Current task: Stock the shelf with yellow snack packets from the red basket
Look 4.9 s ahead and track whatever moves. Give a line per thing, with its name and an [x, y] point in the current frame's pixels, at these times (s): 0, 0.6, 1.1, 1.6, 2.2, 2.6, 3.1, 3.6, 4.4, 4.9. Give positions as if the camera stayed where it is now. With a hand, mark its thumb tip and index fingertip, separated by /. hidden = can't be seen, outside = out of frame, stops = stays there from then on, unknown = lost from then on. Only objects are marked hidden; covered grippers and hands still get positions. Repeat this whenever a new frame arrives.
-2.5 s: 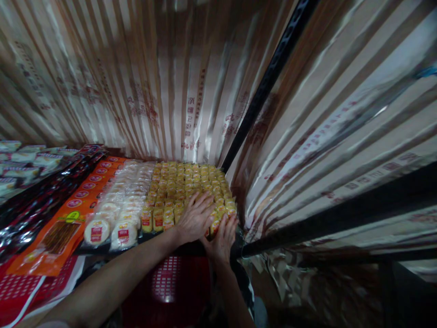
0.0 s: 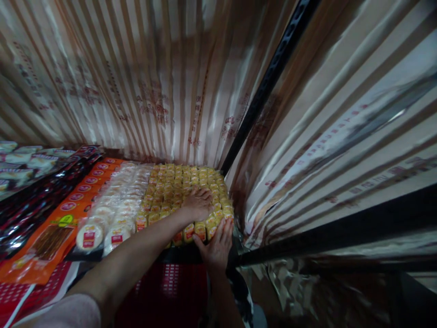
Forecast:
left hand: [214, 206]/[214, 199] [209, 202]/[208, 194] [191, 261]/[199, 244] [190, 257]/[200, 246] [197, 252]/[202, 240] [198, 257]/[202, 244] [195, 261]/[204, 247] [193, 265]/[203, 245] [195, 256]/[198, 234] [211, 264]/[215, 247]
right hand: [195, 235]/[225, 220] [197, 234]/[225, 220] [199, 234]/[225, 220] [199, 236]/[224, 219] [204, 234]/[224, 220] [214, 235]/[228, 220] [218, 243]/[220, 233] [212, 239]/[215, 234] [213, 238]/[212, 232] [173, 199]/[177, 185]

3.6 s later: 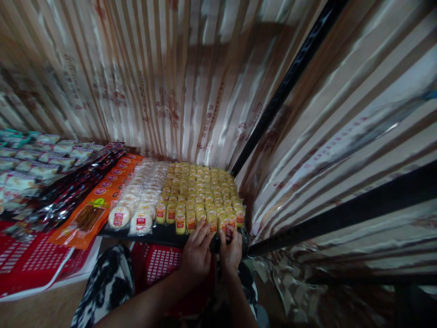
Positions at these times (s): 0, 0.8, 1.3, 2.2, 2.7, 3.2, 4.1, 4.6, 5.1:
left hand: [206, 247]/[216, 232] [208, 241]/[212, 223] [221, 250]/[225, 236] [218, 246]/[225, 234] [218, 246]/[225, 233] [218, 246]/[225, 232] [217, 247]/[225, 235] [205, 277]/[209, 258] [178, 293]/[182, 282]
right hand: [223, 229]/[225, 226] [225, 227]/[223, 222] [189, 192]/[192, 181] [192, 187]/[197, 178] [191, 180]/[197, 172] [194, 178]/[198, 172] [234, 240]/[231, 229] [220, 241]/[222, 229] [200, 264]/[203, 250]

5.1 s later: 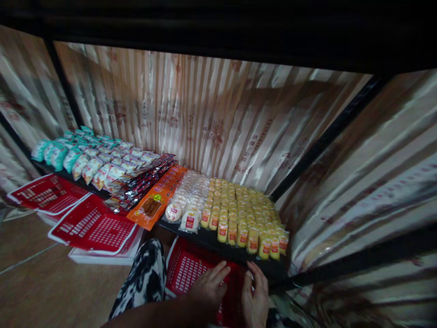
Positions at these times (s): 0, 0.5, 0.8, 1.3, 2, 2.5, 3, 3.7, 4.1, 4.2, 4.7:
left hand: [223, 297]/[226, 289] [198, 303]/[209, 292] [182, 297]/[194, 282] [180, 260]/[186, 246] [183, 240]/[186, 223] [183, 239]/[189, 223] [173, 228]/[180, 217] [170, 226]/[176, 218] [162, 195]/[169, 194] [164, 190]/[171, 191] [172, 180]/[178, 183]
right hand: [248, 273]/[247, 264] [235, 299]/[234, 284] [214, 297]/[215, 285] [207, 280]/[207, 270] [202, 264]/[201, 257] [196, 242]/[194, 228] [193, 234]/[191, 221] [193, 241]/[191, 229] [180, 221]/[186, 208] [177, 218]/[186, 205] [174, 212]/[185, 200]

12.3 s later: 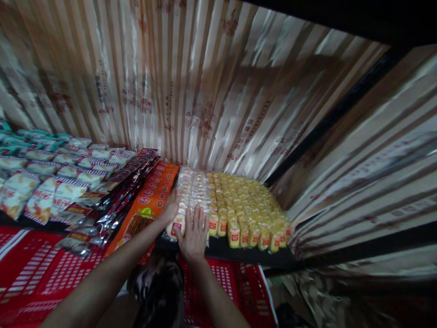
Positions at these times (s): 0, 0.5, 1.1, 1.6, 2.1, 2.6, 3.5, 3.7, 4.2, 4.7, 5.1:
yellow snack packet with red label: [223, 226] [223, 226] [223, 226] [223, 226] [223, 226] [223, 226] [223, 226] [223, 226] [228, 234] [274, 238] [295, 230]
left hand: [179, 192]/[178, 190] [186, 205]/[188, 197] [237, 258]/[234, 242] [235, 255]/[235, 238] [232, 252]/[232, 235] [232, 252]/[233, 236] [233, 243]/[230, 231] [233, 241]/[229, 228] [232, 242]/[227, 235] [275, 246]/[272, 234] [290, 230]/[291, 221]
right hand: [177, 226]/[189, 209] [214, 245]/[219, 232] [238, 256]/[240, 244] [238, 257]/[235, 241] [238, 255]/[234, 241] [247, 258]/[243, 242] [249, 258]/[244, 240] [249, 258]/[244, 239] [251, 257]/[244, 241] [286, 263]/[282, 249] [290, 263]/[292, 248]

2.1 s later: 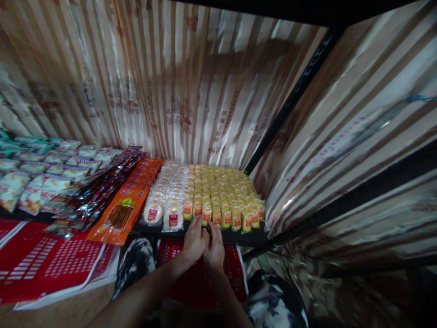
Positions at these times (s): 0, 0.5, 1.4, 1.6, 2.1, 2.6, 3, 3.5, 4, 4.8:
yellow snack packet with red label: [197, 208] [197, 208] [197, 208] [198, 209] [200, 215] [238, 216] [260, 208] [269, 214] [267, 213] [266, 212]
left hand: [202, 231]/[205, 217] [203, 231]/[205, 218] [204, 223]/[203, 213] [205, 222]/[202, 211] [201, 222]/[198, 216] [237, 222]/[237, 212] [255, 208]/[258, 200] [268, 213]/[269, 207] [264, 212]/[262, 207] [266, 212]/[267, 213]
right hand: [207, 233]/[207, 222] [216, 235]/[215, 222] [219, 235]/[215, 220] [219, 235]/[216, 220] [219, 234]/[216, 221] [247, 236]/[247, 225] [255, 237]/[259, 225] [250, 236]/[250, 227] [255, 231]/[261, 221] [254, 229]/[261, 221]

